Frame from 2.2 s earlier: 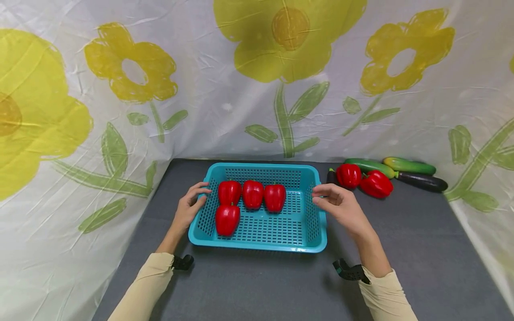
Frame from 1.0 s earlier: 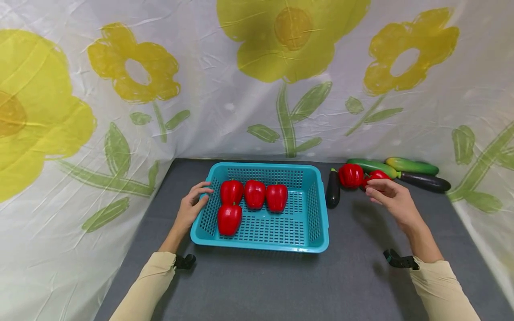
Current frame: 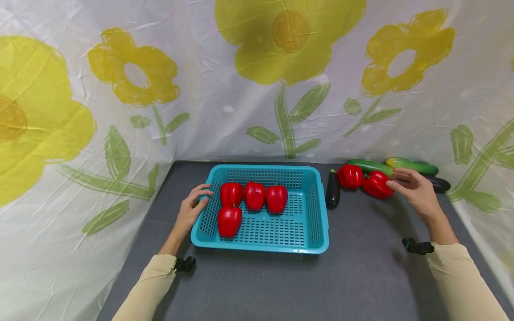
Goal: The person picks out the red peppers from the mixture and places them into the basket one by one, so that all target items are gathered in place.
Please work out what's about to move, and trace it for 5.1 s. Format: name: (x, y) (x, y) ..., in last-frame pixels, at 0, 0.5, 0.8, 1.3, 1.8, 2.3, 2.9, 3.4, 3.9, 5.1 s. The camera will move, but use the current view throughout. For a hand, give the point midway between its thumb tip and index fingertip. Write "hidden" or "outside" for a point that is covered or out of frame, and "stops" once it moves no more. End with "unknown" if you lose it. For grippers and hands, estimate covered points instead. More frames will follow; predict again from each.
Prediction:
red bell pepper: (377, 185) (377, 185) (378, 185) (378, 185) (381, 185) (383, 182) (377, 184) (378, 182) (373, 182) (346, 179)
right hand: (379, 177) (375, 175) (368, 175) (364, 177) (373, 176) (373, 173) (369, 178) (371, 176) (365, 178) (340, 173)

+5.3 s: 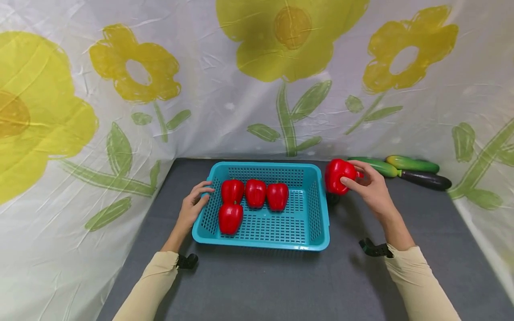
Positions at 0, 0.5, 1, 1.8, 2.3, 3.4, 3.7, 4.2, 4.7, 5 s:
red bell pepper: (341, 177) (323, 178) (309, 180) (289, 187) (271, 195) (256, 210) (254, 211) (263, 221) stops
right hand: (335, 170) (319, 172) (304, 174) (284, 180) (266, 189) (249, 201) (248, 202) (250, 202) (256, 194) (264, 190)

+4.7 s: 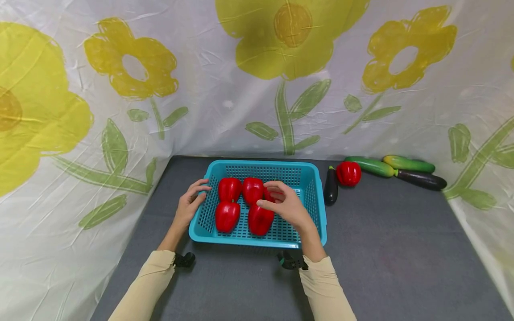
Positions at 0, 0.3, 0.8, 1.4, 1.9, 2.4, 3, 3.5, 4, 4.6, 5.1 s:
right hand: (254, 193) (262, 188) (276, 187) (295, 187) (312, 188) (327, 188) (343, 183) (347, 176) (342, 170) stops

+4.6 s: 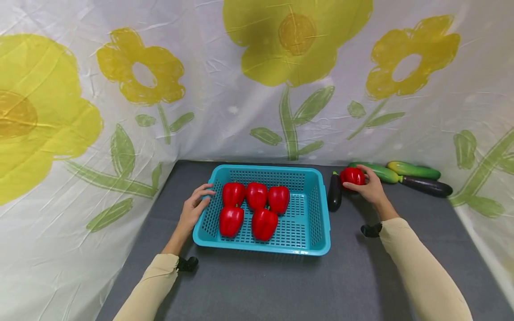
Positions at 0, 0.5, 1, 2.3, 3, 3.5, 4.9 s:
red bell pepper: (353, 179) (354, 180) (354, 174) (356, 180) (347, 182) (337, 185) (312, 206)
right hand: (340, 174) (342, 174) (345, 170) (349, 175) (339, 177) (329, 181) (303, 205)

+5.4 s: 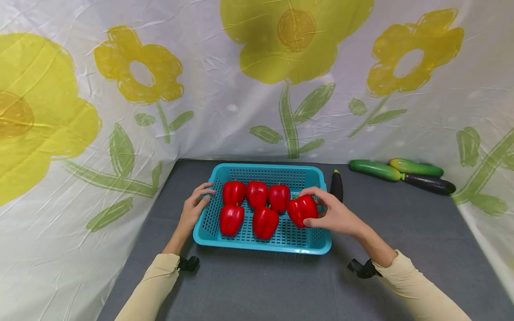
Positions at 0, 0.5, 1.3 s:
red bell pepper: (303, 210) (294, 221) (291, 226)
right hand: (292, 208) (284, 217) (279, 221)

